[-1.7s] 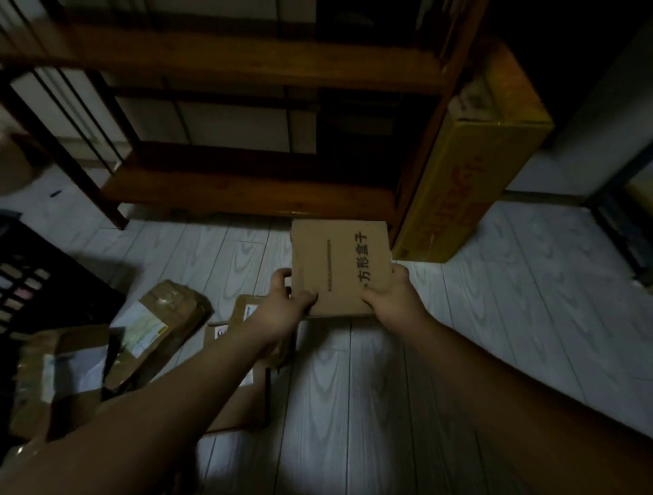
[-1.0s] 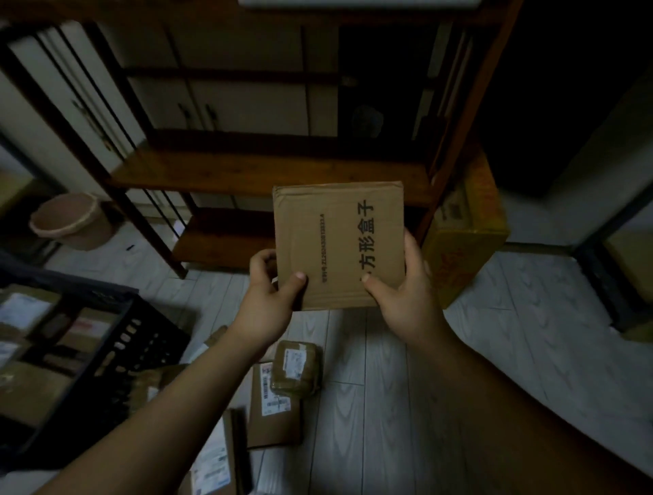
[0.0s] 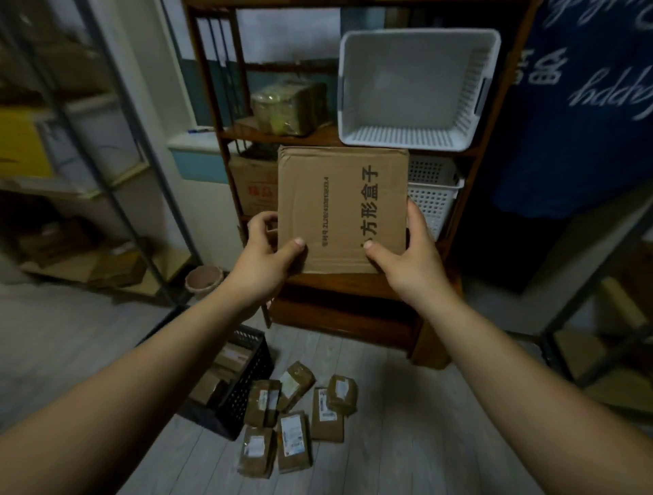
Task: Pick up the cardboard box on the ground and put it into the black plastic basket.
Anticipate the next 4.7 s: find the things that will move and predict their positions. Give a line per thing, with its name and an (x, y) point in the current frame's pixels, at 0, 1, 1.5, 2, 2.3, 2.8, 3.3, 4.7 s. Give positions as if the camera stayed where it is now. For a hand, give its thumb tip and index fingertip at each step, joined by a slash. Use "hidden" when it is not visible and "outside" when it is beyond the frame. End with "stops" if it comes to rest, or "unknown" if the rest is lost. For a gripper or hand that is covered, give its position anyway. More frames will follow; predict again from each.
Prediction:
square cardboard box with printed Chinese characters: (343, 210) (85, 226) (116, 202) (178, 259) (200, 309) (218, 346) (225, 367) (221, 381)
left hand: (299, 233)/(277, 208) (13, 244)/(17, 231) (67, 208)/(60, 187) (134, 257)/(144, 240) (167, 296)/(173, 290) (188, 339)/(194, 333) (199, 359)/(206, 355) (180, 366)/(194, 350)
right hand: (363, 240)/(397, 192) (75, 245)/(101, 204) (109, 212)/(123, 183) (147, 259)/(176, 240) (175, 306)/(196, 292) (195, 332)/(223, 329) (197, 356)/(226, 345) (199, 367)/(224, 360)

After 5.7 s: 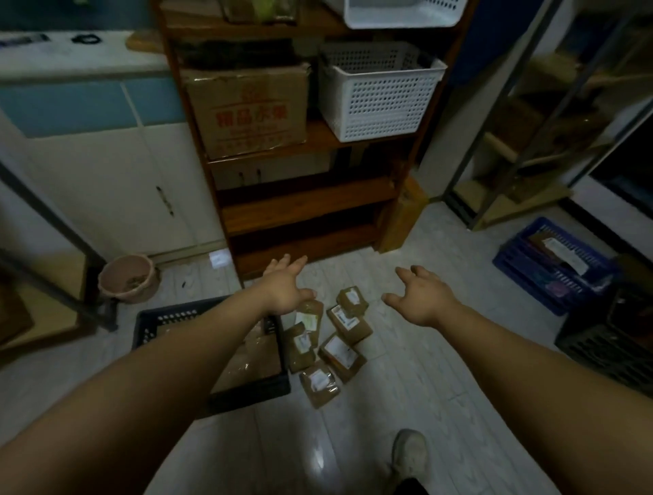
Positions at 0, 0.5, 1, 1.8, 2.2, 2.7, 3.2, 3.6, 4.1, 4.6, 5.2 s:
cardboard box with large label and red-yellow tape: (342, 356) (342, 356) (342, 356) (344, 327) (349, 302) (356, 297) (359, 235) (384, 192) (106, 194) (150, 201) (229, 304)
left hand: (316, 289)/(303, 252) (387, 286)/(368, 270) (345, 347)/(331, 331) (334, 327)/(323, 317) (333, 307)/(323, 294) (336, 306)/(326, 291) (326, 259)/(301, 228) (323, 232)/(257, 174) (49, 233)/outside (119, 224)/(84, 187) (222, 315)/(217, 301)
right hand: (381, 291)/(399, 263) (443, 272)/(444, 250) (362, 344)/(360, 329) (352, 323)/(355, 308) (357, 298)/(367, 281) (367, 294)/(376, 271) (377, 255)/(399, 199) (396, 222)/(436, 135) (181, 232)/(218, 143) (185, 229)/(215, 177) (238, 315)/(243, 290)

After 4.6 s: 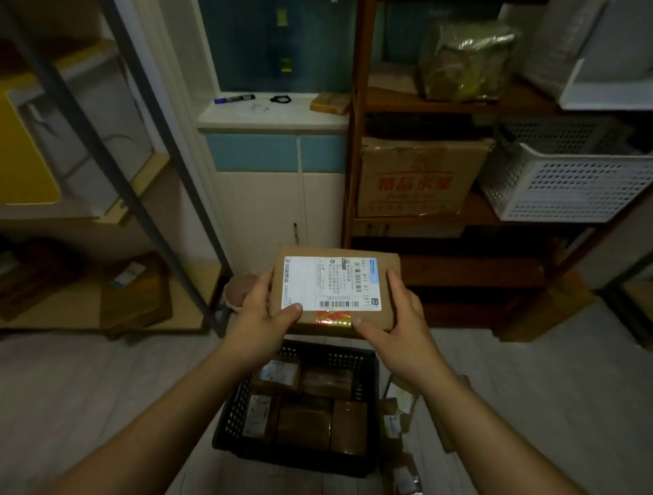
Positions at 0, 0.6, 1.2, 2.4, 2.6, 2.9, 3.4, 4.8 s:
cardboard box with large label and red-yellow tape: (335, 288) (334, 360) (337, 374) (341, 379) stops
taped cardboard box with yellow-cornered label: (391, 427) (391, 427) (391, 427) (391, 427) (391, 427) (391, 427) (391, 427) (405, 420)
left hand: (299, 301)/(278, 257) (324, 370)/(321, 352) (326, 383)/(322, 364) (351, 378)/(351, 356) (364, 383)/(366, 361) (373, 382)/(372, 359) (365, 385)/(357, 364) (407, 409)/(402, 383)
right hand: (354, 320)/(394, 266) (339, 376)/(350, 350) (343, 389)/(348, 367) (359, 370)/(365, 357) (376, 383)/(383, 369) (380, 379)/(384, 364) (371, 388)/(372, 365) (411, 407)/(417, 391)

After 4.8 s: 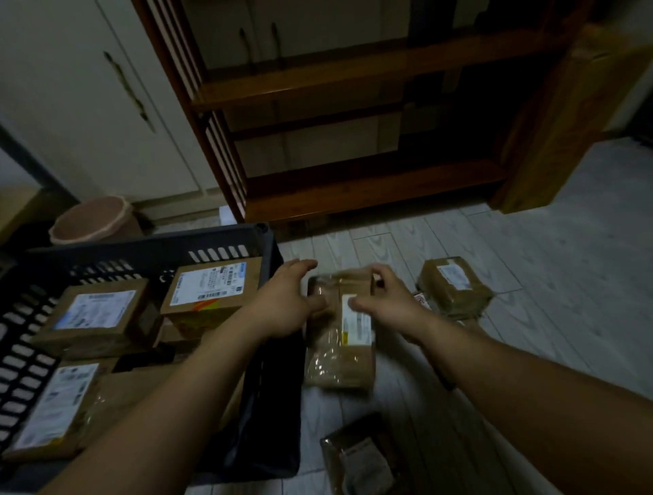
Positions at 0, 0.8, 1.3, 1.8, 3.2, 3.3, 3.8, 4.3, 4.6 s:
taped cardboard box with yellow-cornered label: (340, 329) (274, 233) (193, 206) (99, 258) (110, 414) stops
flat wrinkled cardboard box with torn white label: (362, 459) (362, 459) (362, 459) (362, 459) (362, 459) (362, 459) (362, 459) (372, 471) (386, 393)
left hand: (330, 295)/(316, 250) (221, 233)/(243, 228) (137, 212)/(133, 170) (32, 242)/(34, 232) (159, 317)/(155, 270) (206, 304)/(201, 250) (392, 419)/(380, 352) (369, 452)/(367, 454) (380, 402)/(368, 359)
right hand: (350, 302)/(359, 269) (335, 179)/(363, 147) (243, 221)/(256, 178) (141, 283)/(139, 220) (204, 298)/(200, 275) (260, 284)/(259, 263) (382, 393)/(382, 359) (373, 477)/(365, 458) (402, 403)/(399, 362)

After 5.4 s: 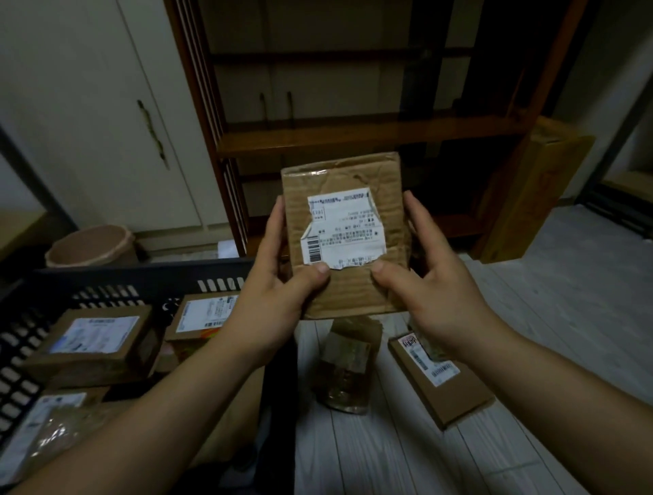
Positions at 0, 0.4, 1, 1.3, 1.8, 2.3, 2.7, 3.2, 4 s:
flat wrinkled cardboard box with torn white label: (346, 235) (280, 240) (47, 320) outside outside outside outside stops
small square tape-wrapped box with white label: (431, 342) (431, 342) (431, 342) (431, 342) (431, 342) (431, 342) (431, 342) (431, 342) (449, 323)
left hand: (325, 267)/(285, 193) (256, 277)/(235, 202) (16, 333)/(33, 271) outside outside outside/(0, 437) (144, 329)/(131, 278) (403, 318)/(380, 268) (455, 328)/(445, 317)
right hand: (369, 264)/(407, 184) (300, 269)/(355, 189) (66, 348)/(154, 259) outside/(66, 299) outside/(45, 350) outside/(27, 416) (178, 312)/(180, 283) (411, 325)/(413, 290) (460, 335)/(472, 322)

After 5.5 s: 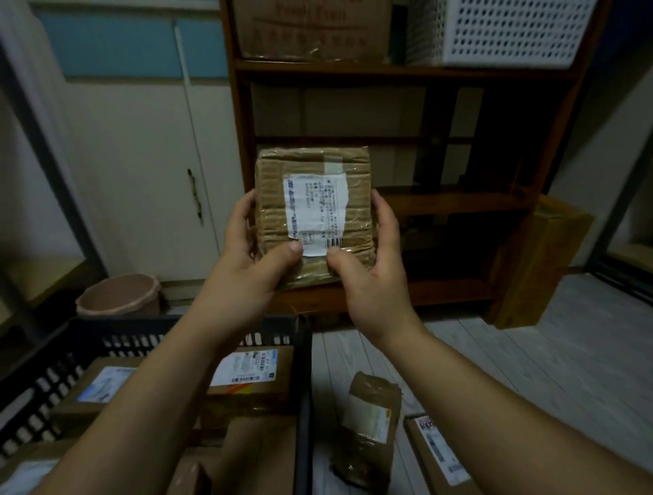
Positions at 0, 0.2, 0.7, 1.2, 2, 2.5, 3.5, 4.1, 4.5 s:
small square tape-wrapped box with white label: (314, 214) (310, 223) (297, 238) (284, 245) (143, 341) (151, 384) (146, 420) (128, 422) (162, 420)
left hand: (302, 242)/(264, 180) (292, 256)/(248, 181) (269, 262)/(251, 201) (245, 267)/(233, 215) (94, 355)/(117, 308) (122, 402)/(130, 333) (110, 441)/(121, 394) (109, 391)/(109, 402) (117, 396)/(118, 396)
right hand: (327, 253)/(365, 186) (323, 267)/(365, 196) (323, 254)/(372, 185) (327, 238)/(324, 225) (158, 366)/(183, 315) (159, 401)/(187, 328) (152, 439)/(149, 384) (132, 445)/(131, 394) (181, 444)/(167, 392)

